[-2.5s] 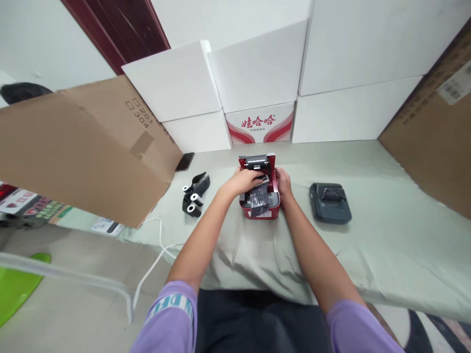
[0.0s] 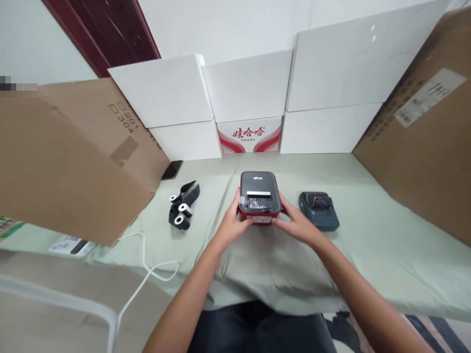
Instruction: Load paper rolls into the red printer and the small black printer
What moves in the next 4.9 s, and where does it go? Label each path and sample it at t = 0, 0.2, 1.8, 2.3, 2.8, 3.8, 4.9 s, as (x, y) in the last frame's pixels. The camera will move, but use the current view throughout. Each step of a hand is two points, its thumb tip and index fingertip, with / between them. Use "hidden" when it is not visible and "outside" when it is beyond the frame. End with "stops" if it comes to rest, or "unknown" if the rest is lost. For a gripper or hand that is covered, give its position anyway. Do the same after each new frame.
red printer with dark lid: (259, 198) (288, 161) (315, 168) stops
small black printer: (319, 211) (319, 211) (256, 203) stops
left hand: (258, 216)/(239, 186) (288, 179)/(265, 154) (254, 220)/(249, 186) (245, 199)/(246, 199) (244, 199)/(243, 202) (245, 201)/(240, 202) (242, 195)/(246, 190)
right hand: (271, 217)/(271, 189) (295, 179)/(295, 154) unknown

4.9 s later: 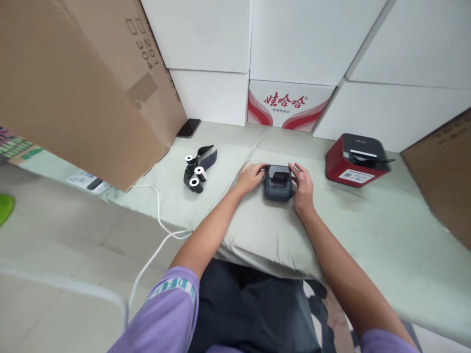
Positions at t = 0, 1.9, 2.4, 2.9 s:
black paper roll with white ends: (196, 184) (196, 184) (195, 183) (260, 175)
right hand: (301, 171)/(293, 165) (220, 163)/(216, 157) (195, 186)/(190, 178) (258, 174)/(254, 155)

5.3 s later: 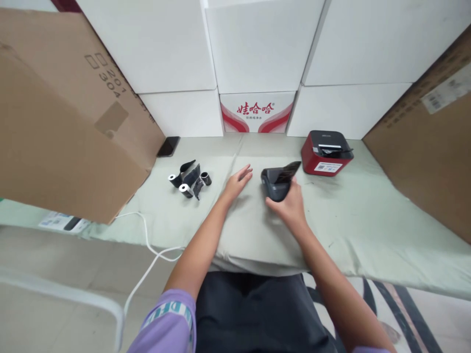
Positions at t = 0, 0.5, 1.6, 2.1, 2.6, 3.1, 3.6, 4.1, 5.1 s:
red printer with dark lid: (326, 153) (326, 153) (289, 155) (262, 179) stops
black paper roll with white ends: hidden hidden hidden hidden hidden (261, 181) (263, 173) (222, 151) (228, 170)
black paper roll with white ends: (186, 190) (186, 190) (186, 190) (186, 190) (186, 190) (186, 190) (186, 190) (189, 187) (193, 181)
left hand: (252, 173)/(251, 164) (252, 176)/(252, 166) (274, 153)/(275, 145) (246, 180)/(246, 169) (246, 181)/(248, 173) (245, 179)/(248, 171) (263, 176)/(265, 177) (224, 155)/(221, 146) (210, 175)/(210, 173)

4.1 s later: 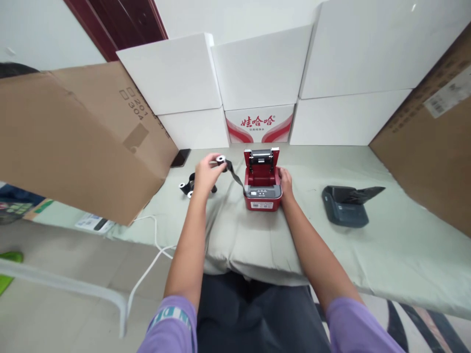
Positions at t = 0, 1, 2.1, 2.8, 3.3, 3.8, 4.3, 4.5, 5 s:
black paper roll with white ends: (222, 162) (220, 177) stops
black paper roll with white ends: (196, 194) (200, 189) (217, 172) (269, 179) (267, 179) (265, 184) (261, 185) (261, 190) hidden
left hand: (227, 164)/(224, 157) (215, 183)/(216, 181) (224, 170)/(222, 165) (270, 183)/(273, 175) (265, 182)/(269, 177) (266, 184)/(266, 187) (265, 181)/(264, 184) (266, 186)/(267, 184) (255, 186)/(261, 184)
right hand: (281, 167)/(276, 169) (282, 166)/(276, 169) (281, 166)/(277, 169) (282, 168)/(280, 169) (281, 166)/(278, 169) (280, 167)/(276, 160) (278, 167)/(274, 159) (281, 165)/(276, 160) (277, 174)/(278, 164)

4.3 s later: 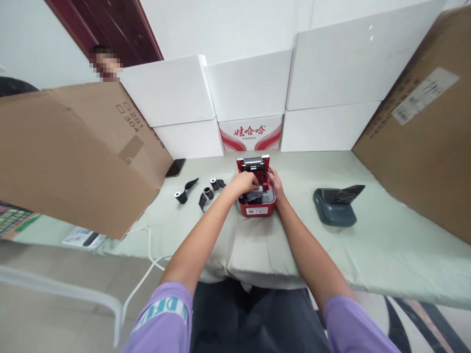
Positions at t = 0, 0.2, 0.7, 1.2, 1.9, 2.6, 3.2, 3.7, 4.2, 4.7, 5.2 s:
red printer with dark lid: (256, 194) (257, 195) (257, 192) (257, 193) (256, 192) (257, 192) (256, 192) (256, 192) (271, 184) (300, 170) (300, 170)
left hand: (258, 186)/(258, 189) (259, 190)/(260, 189) (249, 191)/(254, 189) (243, 189)/(240, 172) (242, 186)/(243, 173) (251, 189)/(254, 189) (243, 187)/(240, 174) (240, 191)/(239, 183) (268, 201)/(259, 180) (297, 180)/(291, 164) (326, 212)/(306, 184)
right hand: (269, 172)/(266, 165) (272, 170)/(268, 166) (269, 179)/(270, 170) (268, 181)/(268, 169) (269, 179)/(265, 169) (269, 176)/(261, 172) (268, 179)/(262, 172) (267, 180)/(265, 174) (286, 180)/(281, 170) (309, 166)/(310, 162) (353, 192)/(344, 193)

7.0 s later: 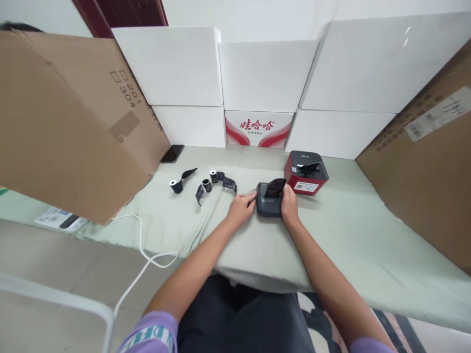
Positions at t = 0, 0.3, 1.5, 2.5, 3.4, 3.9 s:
black paper roll with white ends: hidden hidden hidden (269, 196) (268, 190) (276, 176)
right hand: (286, 184)/(277, 184) (286, 185)/(279, 184) (287, 187)/(282, 186) (285, 187)/(278, 183) (269, 191)/(271, 186) (274, 185)/(278, 174)

